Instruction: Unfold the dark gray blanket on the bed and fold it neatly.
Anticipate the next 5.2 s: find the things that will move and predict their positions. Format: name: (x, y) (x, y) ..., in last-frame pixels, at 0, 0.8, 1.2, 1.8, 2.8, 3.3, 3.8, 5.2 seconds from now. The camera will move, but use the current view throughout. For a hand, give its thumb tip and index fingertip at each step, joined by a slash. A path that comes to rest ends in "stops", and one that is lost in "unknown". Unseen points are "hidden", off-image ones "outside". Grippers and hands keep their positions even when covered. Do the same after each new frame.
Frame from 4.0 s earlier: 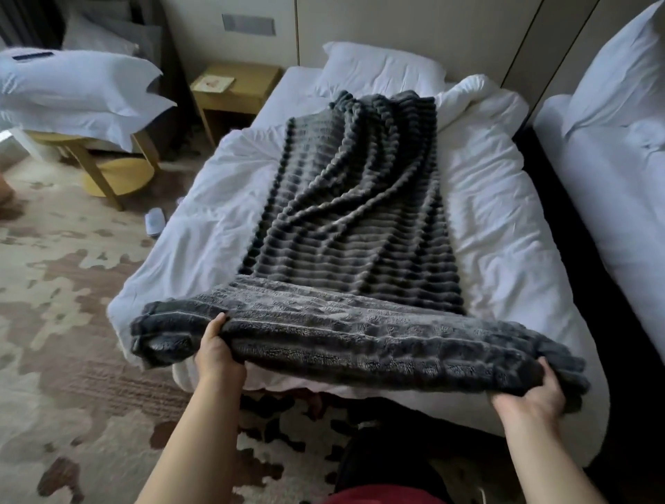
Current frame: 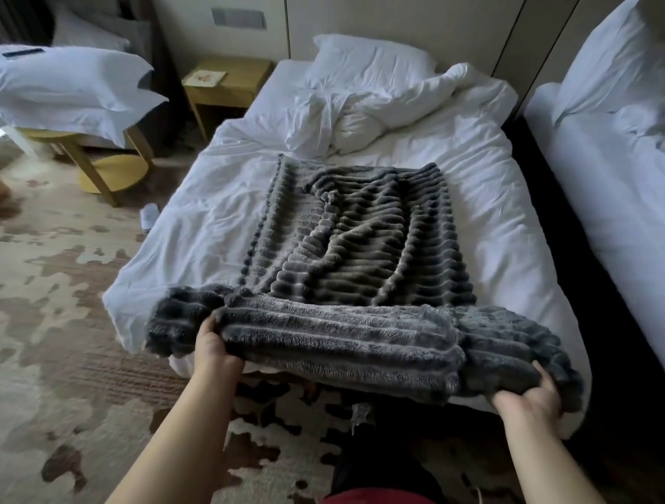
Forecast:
dark gray ribbed blanket: (359, 291) (362, 240) (359, 221) (344, 210) (329, 188) (347, 184) (359, 206) (364, 231)
left hand: (229, 304)/(235, 304) (318, 243)/(302, 244) (297, 211)/(295, 212) (319, 217)/(304, 220) (275, 179)/(276, 183) (322, 163)/(323, 155) (331, 173)/(322, 171) (281, 236)/(290, 227)
right hand: (532, 349)/(521, 342) (412, 265)/(423, 264) (397, 229)/(406, 229) (319, 191)/(315, 182) (316, 168)/(323, 171) (340, 160)/(349, 171) (402, 181)/(406, 167) (456, 239)/(445, 233)

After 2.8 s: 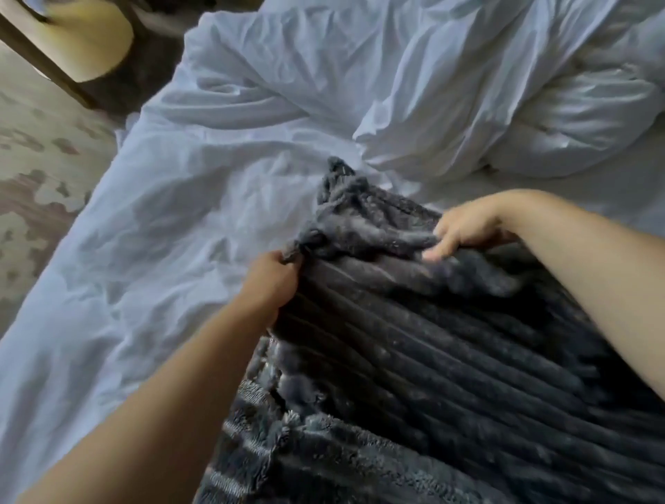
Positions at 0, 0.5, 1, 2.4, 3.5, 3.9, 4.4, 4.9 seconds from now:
dark gray ribbed blanket: (436, 364) (493, 360) (495, 386) outside outside outside outside outside
left hand: (300, 252)/(298, 275) (440, 249)/(449, 209) (452, 259)/(428, 234) outside outside outside outside outside
right hand: (419, 262)/(433, 265) (498, 259)/(504, 269) (643, 339)/outside outside outside outside outside outside

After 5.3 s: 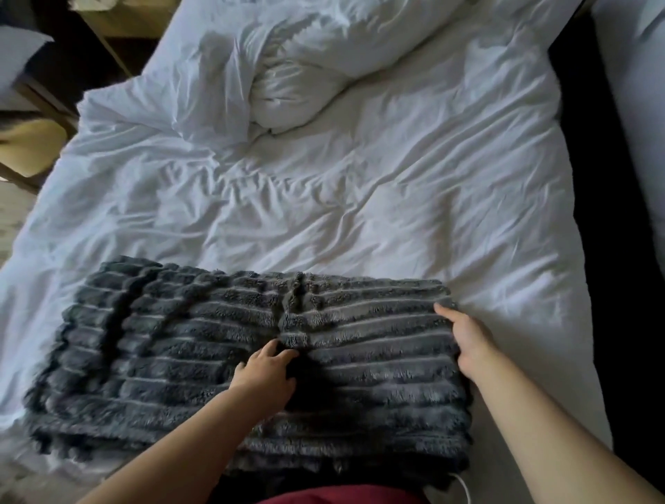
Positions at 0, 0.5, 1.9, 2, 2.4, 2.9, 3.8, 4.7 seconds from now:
dark gray ribbed blanket: (255, 358) (254, 363) (269, 386) (271, 382) (238, 375) (199, 371) (267, 385) (276, 386)
left hand: (295, 376)/(299, 342) (317, 366)/(315, 336) (283, 335)/(290, 308) (272, 321)/(276, 292) (191, 314)/(185, 285) (83, 363)/(68, 346) (281, 373)/(269, 342) (354, 370)/(349, 330)
right hand: (424, 303)/(431, 312) (434, 388)/(427, 393) (288, 350)/(303, 312) (292, 359)/(303, 326) (222, 342)/(238, 313) (151, 342)/(174, 311) (308, 363)/(318, 332) (441, 291)/(447, 298)

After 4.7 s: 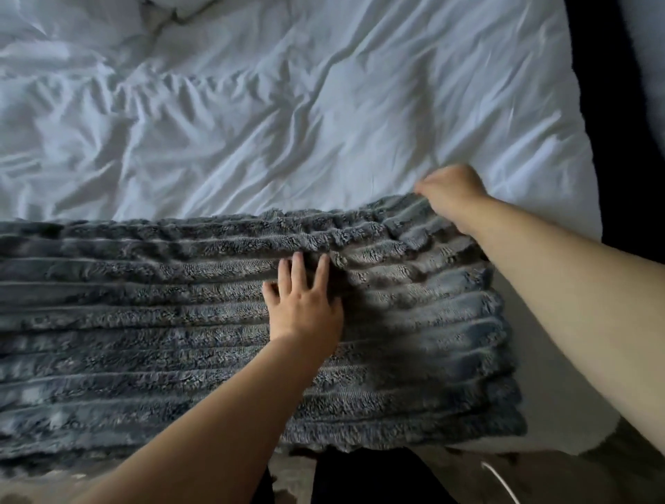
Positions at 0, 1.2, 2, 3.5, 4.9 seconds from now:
dark gray ribbed blanket: (244, 330) (243, 334) (208, 335) (130, 335) (136, 374)
left hand: (337, 292)/(322, 247) (369, 414)/(384, 390) (319, 386)/(326, 386) (220, 339)/(187, 284) (204, 385)/(190, 368)
right hand: (430, 179)/(437, 188) (479, 373)/(476, 390) (437, 350)/(428, 362) (295, 261)/(290, 243) (205, 307)/(90, 317)

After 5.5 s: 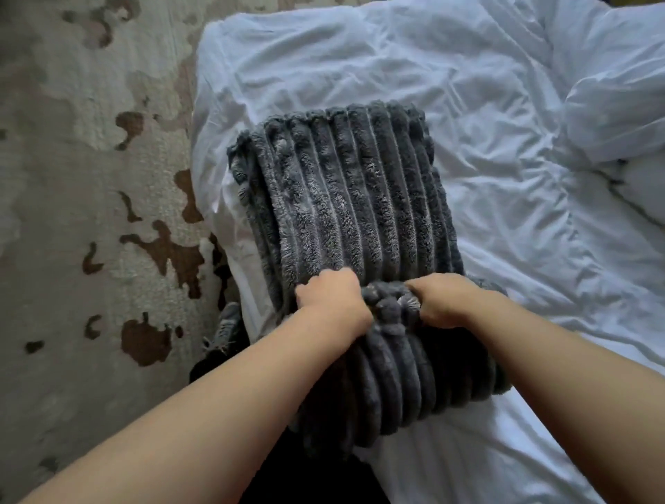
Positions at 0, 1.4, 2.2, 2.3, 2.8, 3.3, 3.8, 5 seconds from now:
dark gray ribbed blanket: (359, 270) (360, 227) (338, 121) (341, 131) (348, 157) (344, 164) stops
left hand: (352, 308)/(346, 290) (352, 269)/(368, 261) (317, 73)/(326, 91) (322, 84)/(325, 95) (307, 97)/(308, 87) (316, 117)/(310, 129) (316, 112)/(308, 124) (314, 92)/(309, 105)
right hand: (407, 305)/(401, 293) (370, 304)/(409, 301) (343, 86)/(365, 76) (349, 83)/(363, 64) (388, 94)/(396, 81) (372, 127)/(385, 119) (373, 123)/(384, 117) (377, 109)/(388, 101)

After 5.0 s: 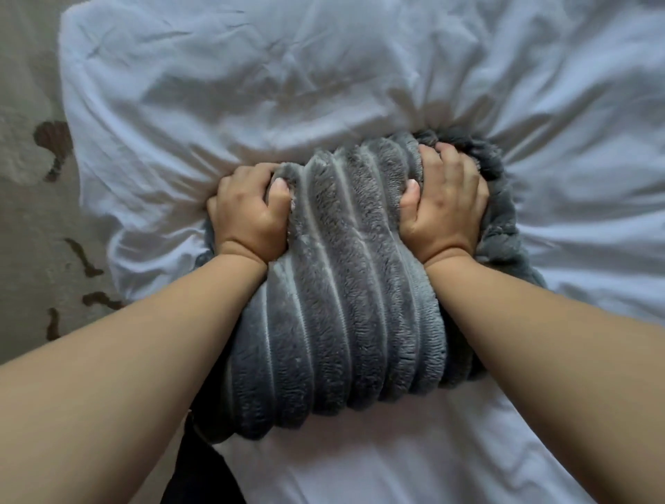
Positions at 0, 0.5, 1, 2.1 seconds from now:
dark gray ribbed blanket: (353, 286) (365, 299) (352, 273) (362, 386)
left hand: (284, 176)/(282, 168) (305, 232)/(277, 171) (321, 247)/(304, 206) (174, 241)/(198, 269)
right hand: (410, 182)/(426, 143) (443, 174)/(428, 126) (427, 209)/(431, 167) (594, 255)/(577, 321)

